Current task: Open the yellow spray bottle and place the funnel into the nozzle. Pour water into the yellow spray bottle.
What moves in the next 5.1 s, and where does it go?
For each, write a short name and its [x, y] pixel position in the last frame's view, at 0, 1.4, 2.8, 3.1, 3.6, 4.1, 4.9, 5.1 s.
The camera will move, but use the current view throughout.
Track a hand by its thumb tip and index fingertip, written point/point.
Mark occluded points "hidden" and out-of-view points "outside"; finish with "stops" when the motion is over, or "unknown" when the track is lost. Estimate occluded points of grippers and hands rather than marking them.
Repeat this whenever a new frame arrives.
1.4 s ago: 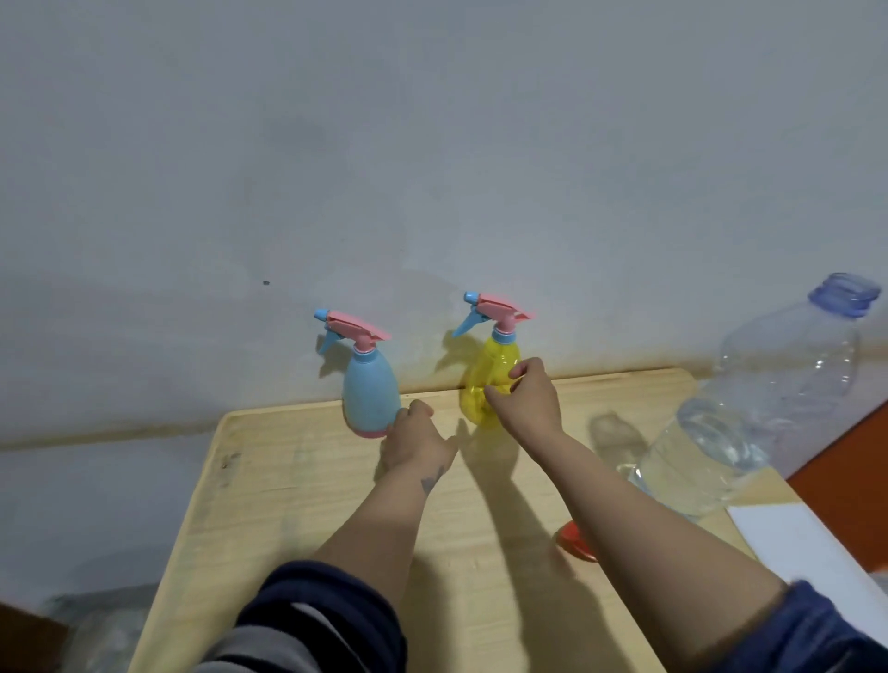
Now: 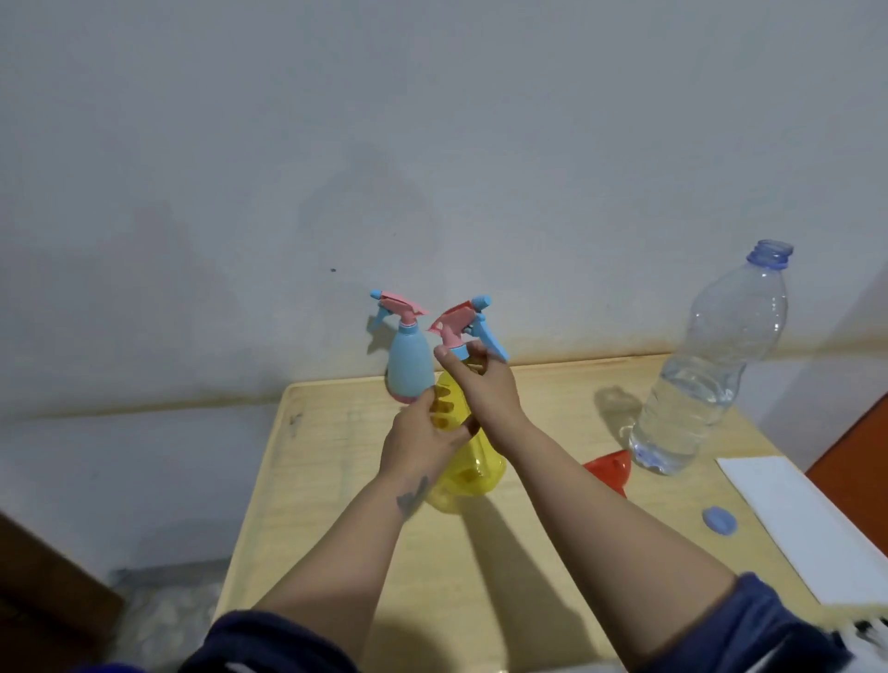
yellow spray bottle: [466, 441] [441, 507] [440, 506] [440, 507] [441, 515] [446, 515] [448, 508] [450, 507]
pink and blue spray head with tube: [462, 321] [530, 449] [532, 474] stops
red funnel: [610, 472] [610, 472] [587, 444] [475, 394] [433, 437] stops
left hand: [483, 419]/[456, 401] [458, 511]/[418, 469] [459, 512]/[415, 466] [461, 514]/[422, 468] [460, 517]/[424, 475] [468, 516]/[425, 477] stops
right hand: [437, 346]/[455, 348] [541, 461]/[539, 471] [572, 448]/[605, 421] [473, 418]/[493, 381] [428, 472]/[459, 409] [603, 451]/[626, 408] [667, 383]/[754, 335] [675, 379]/[774, 334]

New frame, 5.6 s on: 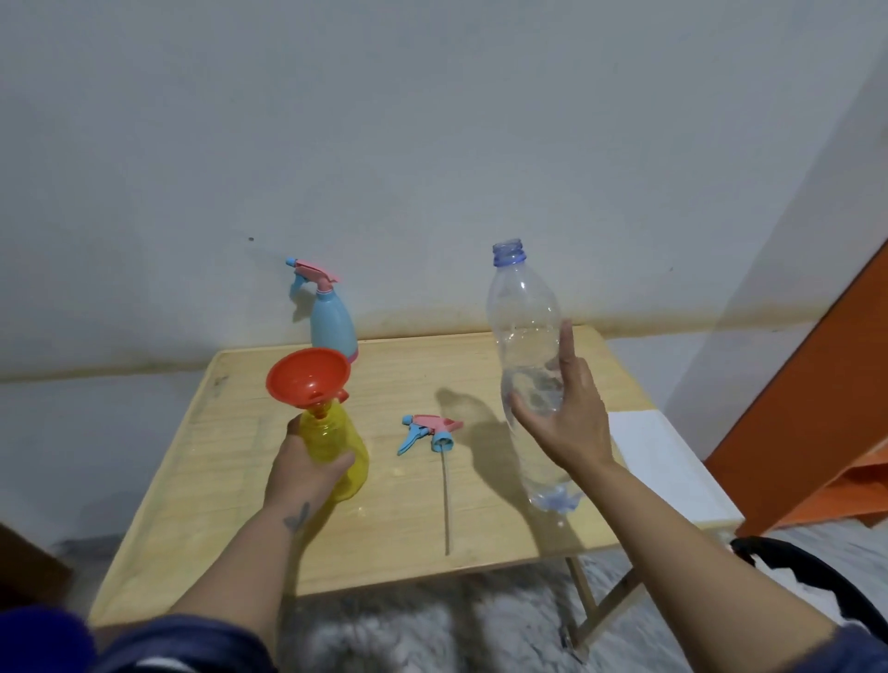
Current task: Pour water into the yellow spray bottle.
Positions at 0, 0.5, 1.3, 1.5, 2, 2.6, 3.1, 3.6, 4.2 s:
clear plastic water bottle: [534, 377] [486, 491] [486, 477] [484, 471] [483, 470] [486, 472] [472, 471] [508, 387] [578, 331]
right hand: [508, 391]/[576, 316] [442, 473]/[439, 345] [438, 465]/[397, 344] [436, 462]/[394, 340] [435, 458]/[394, 336] [438, 460]/[396, 339] [425, 456]/[406, 326] [480, 380]/[532, 272] [548, 334]/[636, 284]

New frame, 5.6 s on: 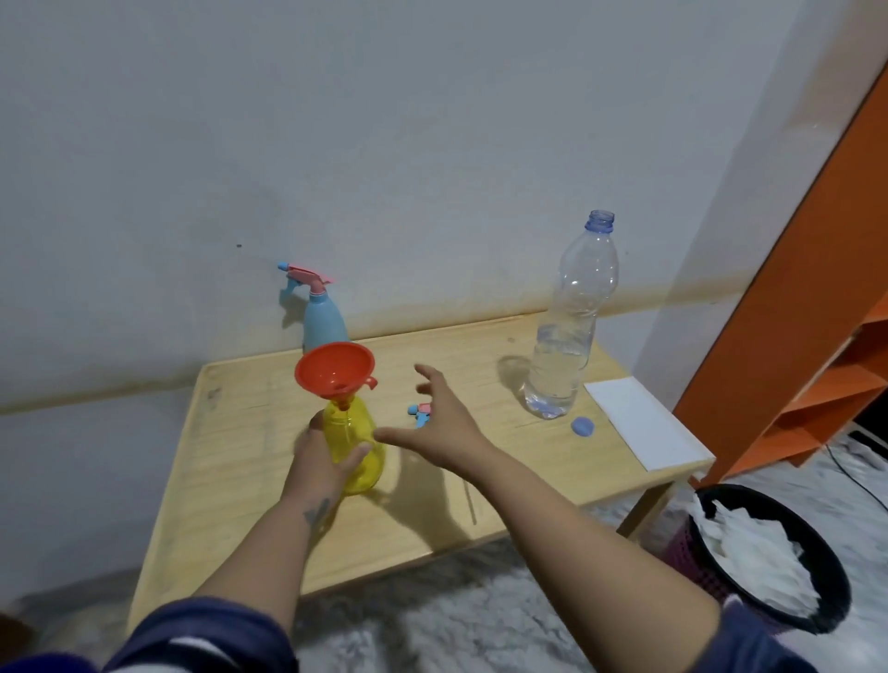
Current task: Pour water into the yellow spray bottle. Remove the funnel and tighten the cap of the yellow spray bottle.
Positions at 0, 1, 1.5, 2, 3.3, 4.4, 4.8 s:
yellow spray bottle: [354, 443] [357, 438] [355, 438] [354, 437] [354, 438] [359, 441] [387, 447]
pink and blue spray head with tube: [422, 411] [422, 411] [422, 411] [422, 411] [421, 278] [340, 349] [343, 333]
red funnel: [336, 372] [337, 349] [480, 394] [505, 421] [490, 469] stops
left hand: [368, 445]/[337, 415] [369, 442]/[335, 410] [370, 442]/[332, 410] [370, 442]/[332, 408] [370, 441]/[331, 406] [378, 427]/[343, 396] [400, 417]/[384, 398]
right hand: [375, 433]/[416, 365] [318, 363]/[383, 315] [451, 390]/[500, 369] [485, 405]/[533, 390] [425, 302]/[429, 282] [343, 376]/[354, 341] [354, 361]/[355, 347]

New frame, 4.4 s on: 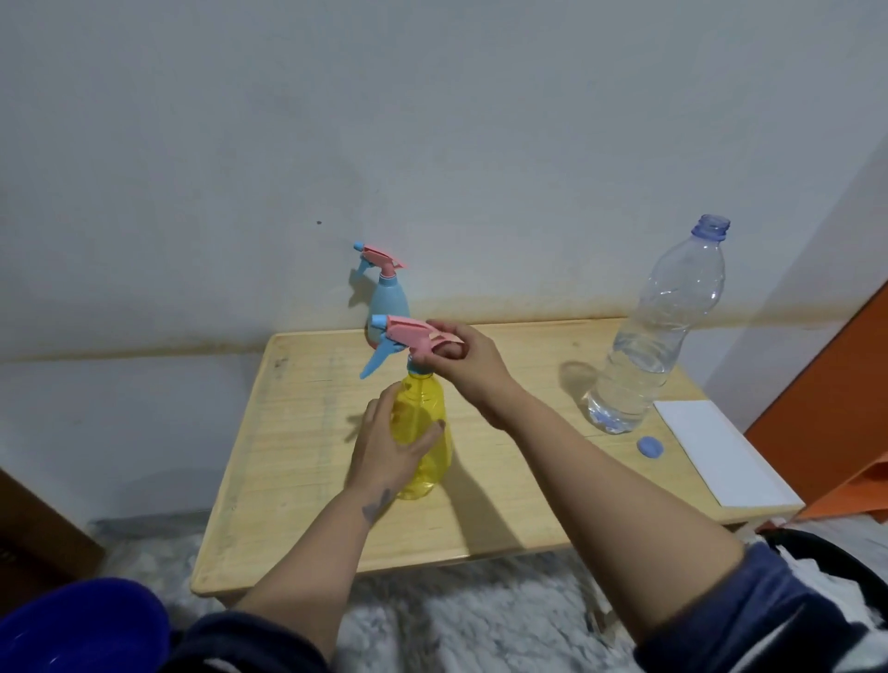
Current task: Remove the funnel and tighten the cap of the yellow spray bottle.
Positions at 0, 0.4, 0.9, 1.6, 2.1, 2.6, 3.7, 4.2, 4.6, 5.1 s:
yellow spray bottle: [420, 430] [453, 442] [445, 441] [450, 434] [452, 436] [442, 421] [440, 418] [511, 445] [570, 539] [589, 557]
pink and blue spray head with tube: [412, 336] [419, 321] [447, 324] [471, 316] [475, 310] [452, 303] [464, 304] [558, 332] [564, 404] [564, 418]
left hand: [441, 419]/[408, 383] [470, 413]/[453, 391] [471, 420]/[438, 382] [475, 411]/[434, 370] [481, 408]/[427, 369] [445, 404]/[410, 356] [420, 394]/[408, 375] [461, 404]/[443, 388] [438, 451]/[425, 435] [438, 451]/[424, 441]
right hand: [413, 364]/[426, 330] [429, 350]/[431, 336] [444, 359]/[437, 343] [431, 358]/[456, 345] [427, 339]/[445, 355] [432, 334]/[423, 337] [435, 332]/[443, 328] [524, 342]/[529, 349] [535, 429]/[546, 428] [541, 434]/[544, 446]

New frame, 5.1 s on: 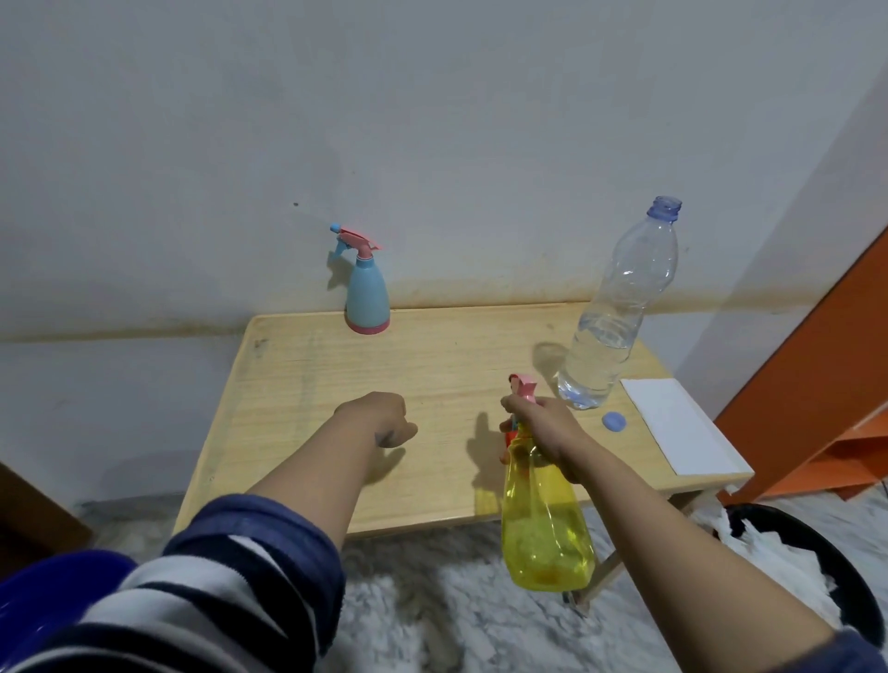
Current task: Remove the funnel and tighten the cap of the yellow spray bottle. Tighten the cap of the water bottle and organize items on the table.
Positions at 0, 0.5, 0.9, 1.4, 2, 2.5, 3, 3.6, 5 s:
yellow spray bottle: [542, 516] [538, 553] [506, 543] [467, 521] [427, 374] [447, 327] [449, 278] [442, 284] [479, 287]
pink and blue spray head with tube: [522, 389] [507, 417] [466, 409] [428, 389] [426, 257] [466, 238] [447, 215] [441, 224] [466, 227]
left hand: [407, 423]/[396, 415] [407, 425]/[395, 418] [392, 427]/[381, 416] [366, 431]/[356, 416] [435, 431]/[408, 378] [458, 362]/[429, 334] [457, 309]/[440, 291] [442, 328]/[416, 302] [679, 279]/[611, 230]
right hand: [502, 405]/[505, 416] [486, 436]/[489, 448] [443, 427]/[447, 435] [410, 406]/[412, 412] [397, 259]/[411, 267] [427, 312]/[464, 293] [435, 280]/[456, 253] [433, 291]/[461, 260] [617, 415]/[614, 410]

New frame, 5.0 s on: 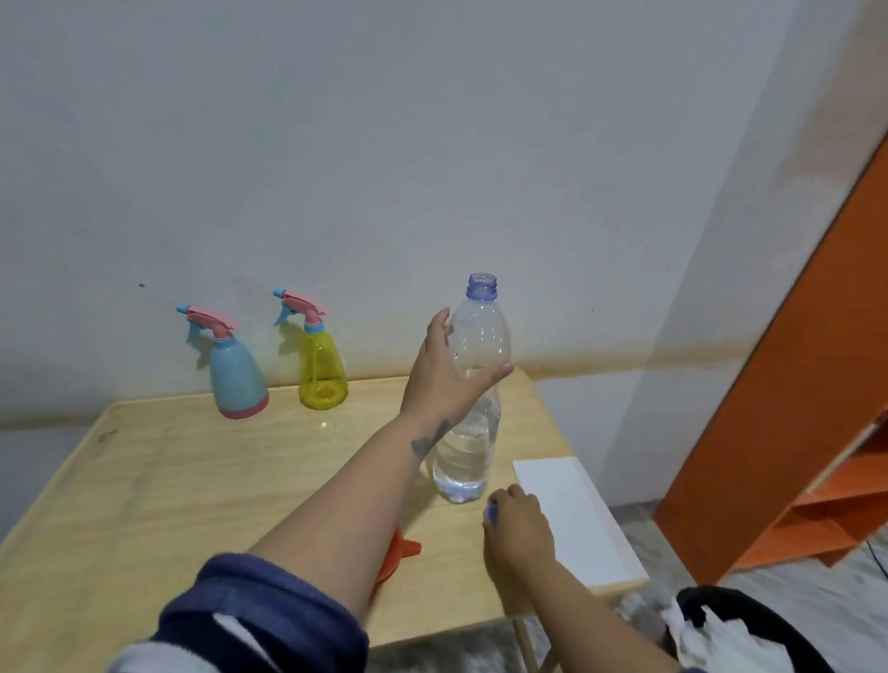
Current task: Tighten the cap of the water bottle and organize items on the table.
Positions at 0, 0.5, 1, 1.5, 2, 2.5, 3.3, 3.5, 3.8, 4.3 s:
red funnel: [394, 554] [394, 554] [394, 554] [394, 554] [394, 554] [394, 554] [391, 548] [393, 543] [388, 436] [425, 359]
clear plastic water bottle: [472, 391] [472, 395] [473, 395] [473, 395] [474, 396] [476, 396] [472, 387] [474, 384] [481, 378] [492, 314]
blue bottle cap: [491, 512] [541, 287] [490, 260] [483, 281] [488, 283] [487, 283] [481, 284] [483, 283] [492, 274] [504, 231]
left hand: [508, 363]/[445, 308] [504, 365]/[448, 311] [502, 365]/[447, 310] [503, 366]/[446, 310] [504, 366]/[449, 312] [507, 364]/[450, 311] [400, 593]/[408, 497] [399, 580]/[401, 512] [415, 443]/[386, 419] [445, 359]/[417, 345]
right hand: [492, 511]/[495, 503] [534, 287]/[532, 276] [482, 258]/[484, 246] [478, 280]/[472, 269] [467, 280]/[478, 278] [462, 277]/[480, 277] [435, 425]/[493, 359] [442, 416]/[489, 362] [455, 400]/[493, 354] [468, 329]/[503, 300]

